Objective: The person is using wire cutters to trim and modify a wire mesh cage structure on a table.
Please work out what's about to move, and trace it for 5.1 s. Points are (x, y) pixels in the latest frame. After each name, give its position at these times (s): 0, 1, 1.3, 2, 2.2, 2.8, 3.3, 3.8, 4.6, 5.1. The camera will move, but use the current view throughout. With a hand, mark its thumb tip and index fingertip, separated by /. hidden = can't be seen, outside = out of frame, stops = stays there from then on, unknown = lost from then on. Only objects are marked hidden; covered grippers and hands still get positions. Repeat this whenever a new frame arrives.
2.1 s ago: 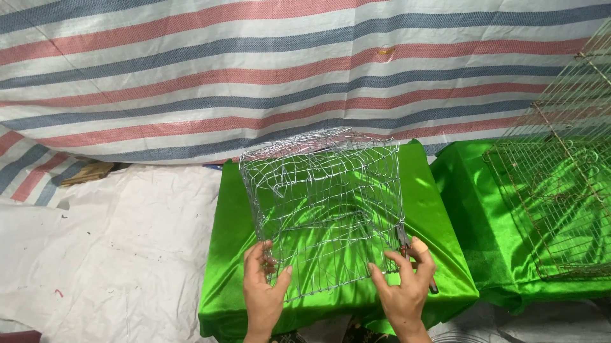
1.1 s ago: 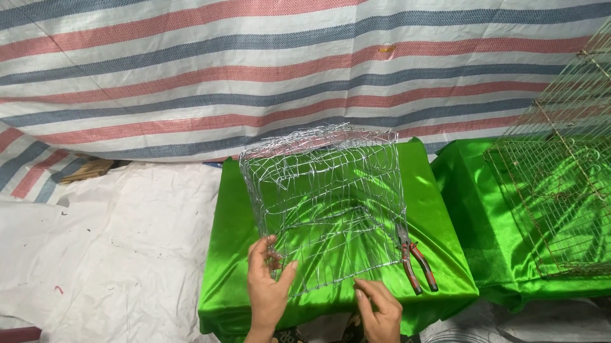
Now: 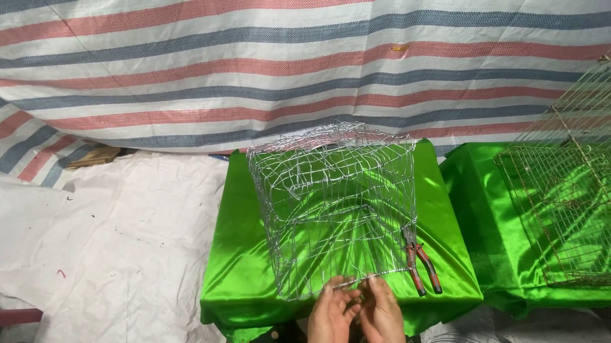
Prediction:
left hand: (328, 287)/(345, 279) (356, 290)/(352, 275) (357, 288)/(351, 276) (357, 288)/(351, 280) (358, 289)/(350, 279) (359, 291)/(351, 283) (348, 290)/(346, 280) (346, 292)/(340, 281) (348, 283)/(343, 273) unknown
right hand: (371, 279)/(370, 284) (377, 286)/(365, 282) (375, 288)/(369, 285) (369, 289)/(372, 294) (369, 291)/(371, 292) (372, 289)/(362, 284) (367, 290)/(360, 286) (361, 290)/(351, 279) (381, 267)/(396, 252) (380, 253)/(389, 248)

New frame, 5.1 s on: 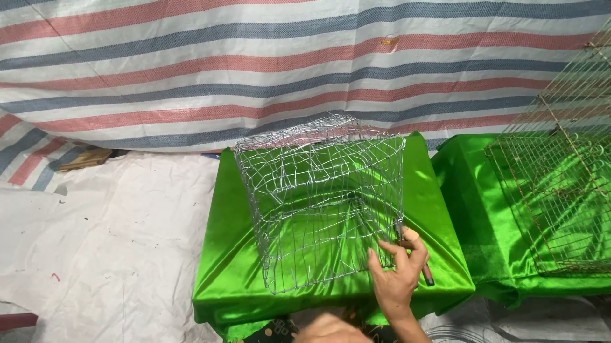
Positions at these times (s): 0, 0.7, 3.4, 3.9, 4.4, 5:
silver wire mesh cage: (323, 202) (320, 195) (317, 166) (322, 176) (316, 165) (324, 172)
right hand: (370, 250)/(380, 244) (356, 231)/(369, 216) unknown

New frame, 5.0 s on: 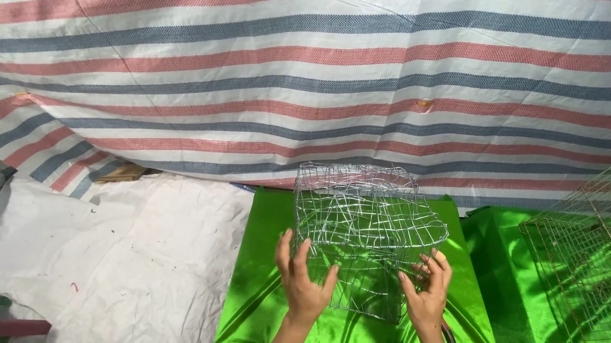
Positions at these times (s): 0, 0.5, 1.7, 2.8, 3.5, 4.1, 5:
left hand: (337, 262)/(309, 238) (346, 297)/(328, 286) (338, 291)/(335, 278) (351, 300)/(356, 259) (310, 247)/(285, 222) (318, 272)/(322, 216) (284, 237)/(281, 223)
right hand: (402, 275)/(422, 255) (398, 300)/(411, 280) (351, 307)/(360, 285) (412, 292)/(422, 262) (438, 257)/(437, 232) (451, 201)/(438, 194) (458, 212)/(447, 200)

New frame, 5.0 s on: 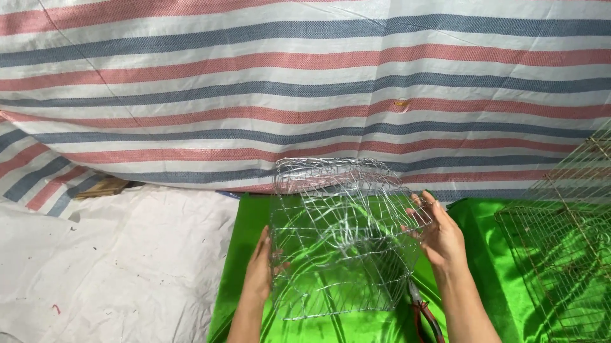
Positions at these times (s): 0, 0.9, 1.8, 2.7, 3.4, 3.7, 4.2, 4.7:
silver wire mesh cage: (344, 236) (322, 244) (309, 246) stops
left hand: (268, 239)/(265, 226) (249, 246)/(251, 239) (252, 265)/(240, 252) (347, 319)/(341, 299) (344, 316)/(338, 304) (345, 314)/(340, 304) (342, 310)/(347, 301) (338, 309)/(342, 299)
right hand: (433, 204)/(423, 193) (382, 281)/(389, 270) (351, 311)/(351, 290) (360, 291)/(368, 277) (358, 276)/(363, 271) (341, 303)/(347, 290) (362, 292)/(380, 269) (355, 282)/(378, 256)

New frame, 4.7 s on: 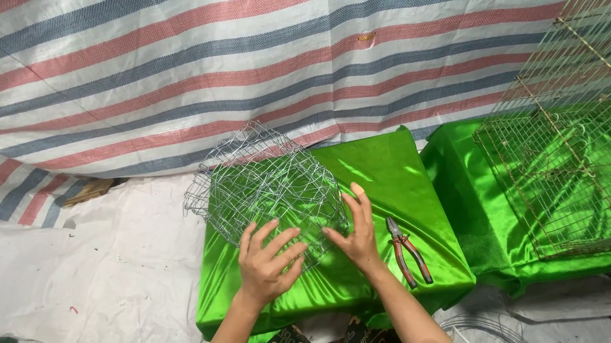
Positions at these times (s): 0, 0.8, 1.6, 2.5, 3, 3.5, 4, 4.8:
silver wire mesh cage: (268, 194) (266, 193) (270, 195) (268, 196) (266, 198) (269, 204) stops
left hand: (304, 254)/(305, 244) (305, 255)/(311, 235) (305, 252)/(312, 237) (306, 251)/(309, 232) (286, 261)/(258, 242) (287, 280)/(250, 277) (281, 286)/(279, 274) (299, 284)/(291, 271)
right hand: (324, 227)/(343, 196) (314, 252)/(314, 238) (319, 254)/(323, 234) (315, 257)/(319, 240) (308, 253)/(314, 243) (303, 263)/(308, 245) (304, 270)/(308, 241) (300, 284)/(308, 253)

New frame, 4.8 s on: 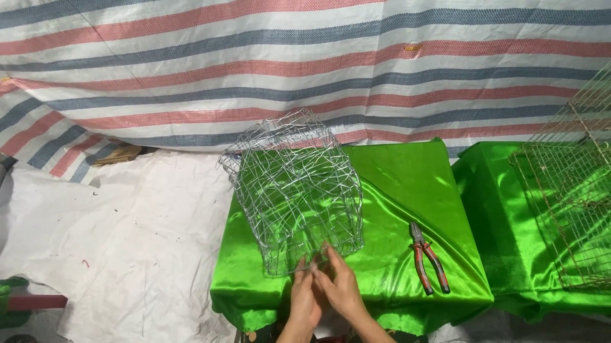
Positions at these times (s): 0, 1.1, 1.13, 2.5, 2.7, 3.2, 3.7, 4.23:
left hand: (315, 270)/(307, 258) (320, 251)/(332, 230) (320, 251)/(333, 228) (312, 251)/(340, 230) (312, 249)/(337, 233) (336, 312)/(331, 296) (338, 269)/(322, 250) (336, 267)/(319, 247)
right hand: (316, 271)/(328, 243) (329, 261)/(339, 234) (329, 261)/(338, 235) (345, 263)/(343, 241) (349, 268)/(345, 257) (342, 262)/(343, 244) (343, 258)/(344, 238) (344, 257)/(338, 243)

